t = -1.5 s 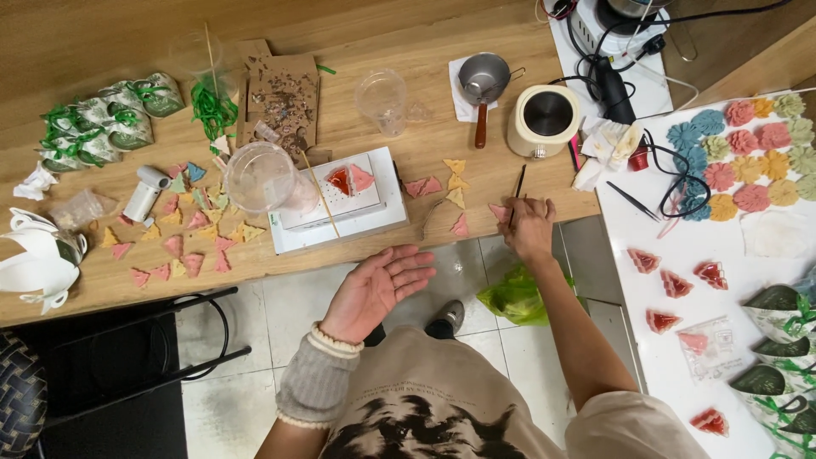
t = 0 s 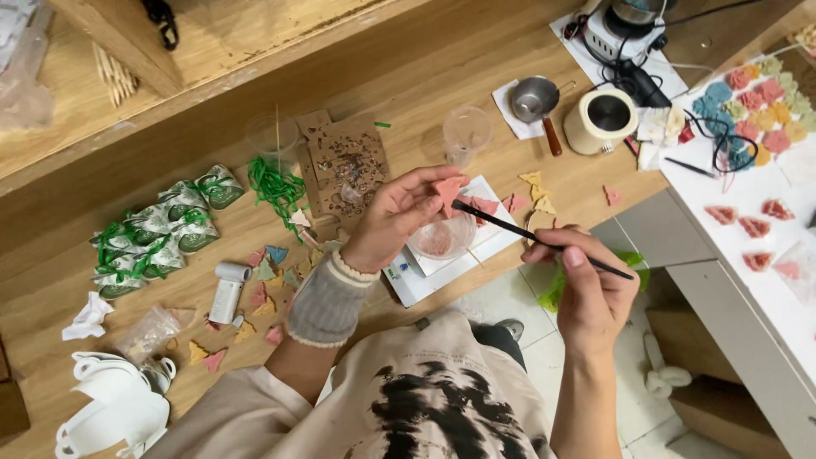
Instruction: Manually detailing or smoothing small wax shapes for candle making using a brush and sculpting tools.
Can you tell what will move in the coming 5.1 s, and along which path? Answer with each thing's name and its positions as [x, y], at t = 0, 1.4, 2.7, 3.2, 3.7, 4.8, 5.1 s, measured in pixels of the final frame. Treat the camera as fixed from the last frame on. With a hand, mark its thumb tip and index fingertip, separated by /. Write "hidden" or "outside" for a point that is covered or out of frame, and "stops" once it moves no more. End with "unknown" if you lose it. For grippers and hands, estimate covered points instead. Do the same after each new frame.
thin black brush: [542, 240] [525, 218] [519, 235] [522, 236] [498, 239] [519, 236] [517, 233]
left hand: [439, 202]/[454, 171] [440, 217]/[451, 164] [432, 206]/[448, 170] [436, 208]/[449, 176] [433, 196]/[436, 174] [417, 190]/[443, 173] [420, 193]/[443, 164]
right hand: [572, 246]/[550, 228] [548, 221]/[527, 219] [531, 227]/[514, 226] [534, 232]/[514, 229] [503, 239]/[491, 236] [531, 228]/[513, 227] [529, 224]/[513, 222]

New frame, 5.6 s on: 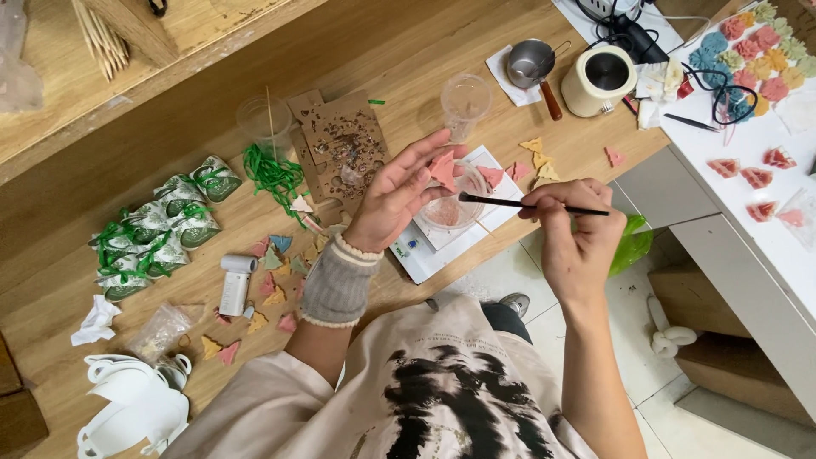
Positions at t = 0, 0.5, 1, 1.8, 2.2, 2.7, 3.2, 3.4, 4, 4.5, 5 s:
thin black brush: [533, 205] [527, 201] [527, 200] [542, 156] [517, 158] [523, 159] [543, 204] [504, 196] [507, 208] [588, 188] [629, 182]
pink triangular wax piece: [442, 170] [442, 169] [437, 170] [445, 180] [467, 192] [464, 189] [418, 158] [424, 154] [429, 150] [540, 204] [606, 188]
left hand: [428, 171]/[445, 133] [430, 174]/[443, 130] [425, 174]/[437, 131] [421, 164]/[453, 150] [442, 171]/[479, 167] [439, 171]/[474, 163] [400, 161]/[430, 140] [404, 152]/[436, 137] [411, 152]/[441, 134] [535, 200]/[547, 172] [545, 159]/[593, 169]
right hand: [543, 195]/[525, 197] [535, 196]/[517, 196] [534, 195]/[519, 194] [495, 206]/[514, 158] [450, 230]/[491, 183] [453, 224]/[498, 180] [580, 205]/[552, 174] [530, 206]/[514, 196] [527, 217]/[514, 212] [520, 242]/[575, 197] [592, 205]/[616, 184]

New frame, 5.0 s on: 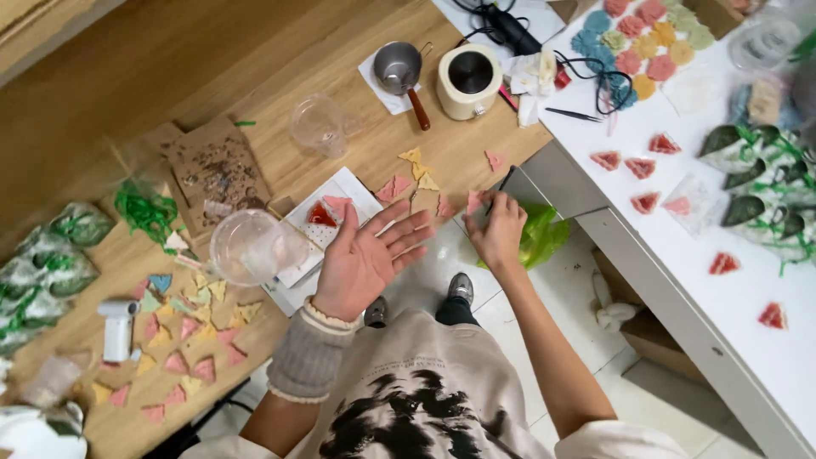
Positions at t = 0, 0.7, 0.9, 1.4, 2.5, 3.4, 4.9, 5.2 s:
thin black brush: [500, 193] [467, 167] [475, 180] [489, 162] [346, 262] [328, 250] [234, 262] [234, 262]
pink triangular wax piece: [476, 201] [454, 176] stops
pink triangular wax piece: [189, 326] [189, 326] [189, 326] [189, 326] hidden [212, 334] [224, 249] [219, 250]
long wooden skewer: [301, 275] [301, 275] [301, 275] [301, 275] [301, 275] [301, 275] [130, 317] [109, 325]
left hand: [346, 205]/[408, 205] [313, 300]/[346, 274] [281, 337]/[310, 347] [236, 411]/[239, 400] [203, 311]/[189, 307] [163, 356]/[188, 324] [195, 297]/[177, 226] [195, 291]/[172, 229]
right hand: [467, 219]/[486, 196] [460, 193]/[461, 176] [470, 197]/[470, 193] [483, 189]/[478, 181] [344, 282]/[337, 272] [324, 267]/[321, 249] [203, 255]/[214, 253] [188, 252]/[203, 256]

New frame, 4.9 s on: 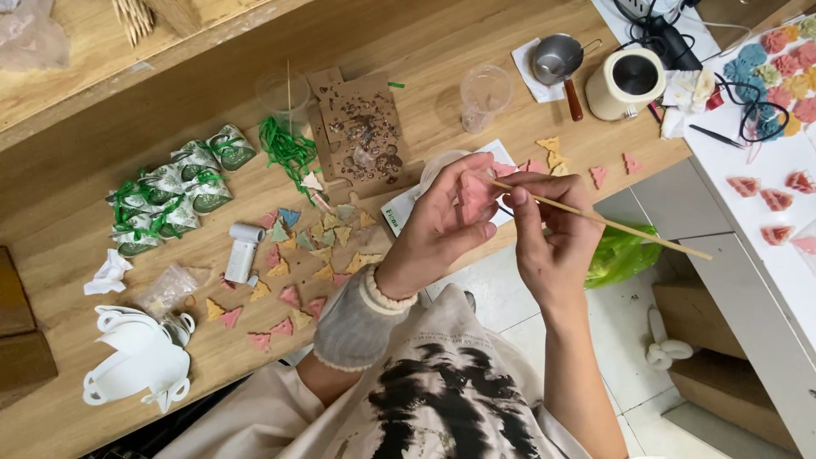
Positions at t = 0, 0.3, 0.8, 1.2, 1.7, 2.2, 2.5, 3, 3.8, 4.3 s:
pink triangular wax piece: [473, 194] [470, 193] [470, 185] [470, 182] [470, 179] [465, 181] [458, 181] stops
long wooden skewer: [599, 219] [592, 222] [601, 203] [604, 198] [595, 212] [596, 199] [587, 204] [588, 204] [583, 212] [581, 212]
left hand: [492, 228]/[490, 158] [491, 223]/[495, 159] [489, 214]/[494, 150] [488, 212]/[494, 146] [488, 205]/[490, 146] [477, 203]/[490, 145] [474, 202]/[486, 150] [474, 203]/[484, 151] [474, 200]/[479, 150] [475, 194]/[476, 149]
right hand: [521, 189]/[526, 189] [513, 182]/[523, 190] [515, 171]/[523, 180] [519, 167]/[527, 178] [519, 171]/[525, 178] [517, 162]/[526, 173] [506, 171]/[514, 181] [503, 170]/[512, 180] [495, 177]/[506, 188] [490, 183]/[497, 191]

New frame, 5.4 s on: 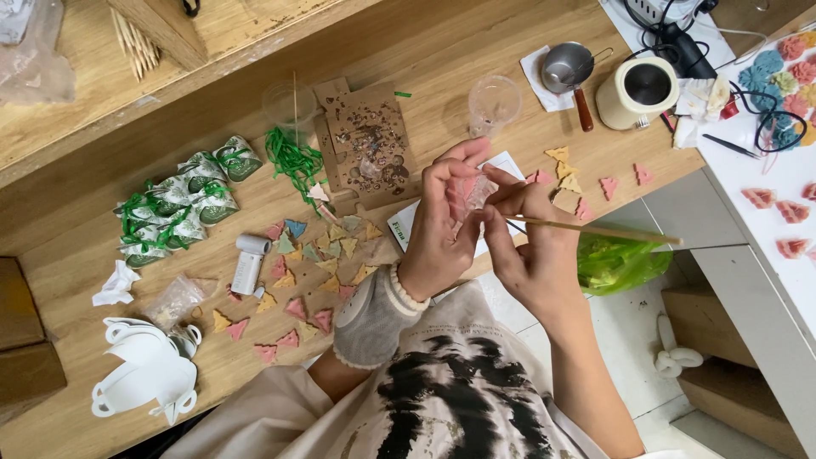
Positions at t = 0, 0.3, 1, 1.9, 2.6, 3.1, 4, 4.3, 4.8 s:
pink triangular wax piece: [459, 194] [460, 193] [463, 191] [478, 198] stops
long wooden skewer: [580, 228] [586, 233] [587, 239] [618, 234] [599, 235] [584, 241] [589, 237] [592, 237] [587, 242]
left hand: [486, 209]/[472, 167] [482, 212]/[473, 169] [485, 210]/[476, 167] [489, 221]/[486, 148] [487, 218]/[492, 167] [494, 217]/[490, 167] [494, 217]/[485, 162] stops
right hand: [489, 208]/[495, 214] [491, 204]/[499, 209] [493, 206]/[503, 213] [519, 192]/[527, 198] [500, 196]/[512, 200] [509, 189]/[512, 193] stops

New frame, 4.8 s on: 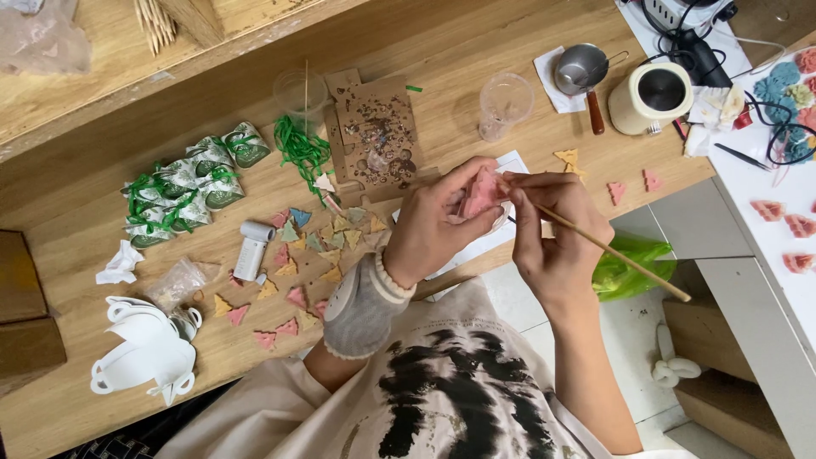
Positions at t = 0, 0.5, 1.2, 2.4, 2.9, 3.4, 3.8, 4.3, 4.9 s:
long wooden skewer: [595, 241] [610, 209] [603, 237] [607, 247] [632, 204] [623, 239] [619, 244] [613, 247] [613, 250]
left hand: [500, 213]/[495, 157] [498, 218]/[497, 163] [503, 219]/[497, 163] [503, 218]/[504, 161] [500, 235]/[509, 176] [500, 228]/[507, 166] [501, 228]/[505, 166] [504, 230]/[511, 169] [503, 227]/[512, 165]
right hand: [518, 187]/[523, 191] [523, 186]/[528, 193] [520, 187]/[526, 188] [512, 194]/[524, 202] [525, 202]/[531, 207] [514, 198]/[522, 205] [513, 199]/[525, 209] [517, 196]/[526, 205] [507, 203]/[521, 213]

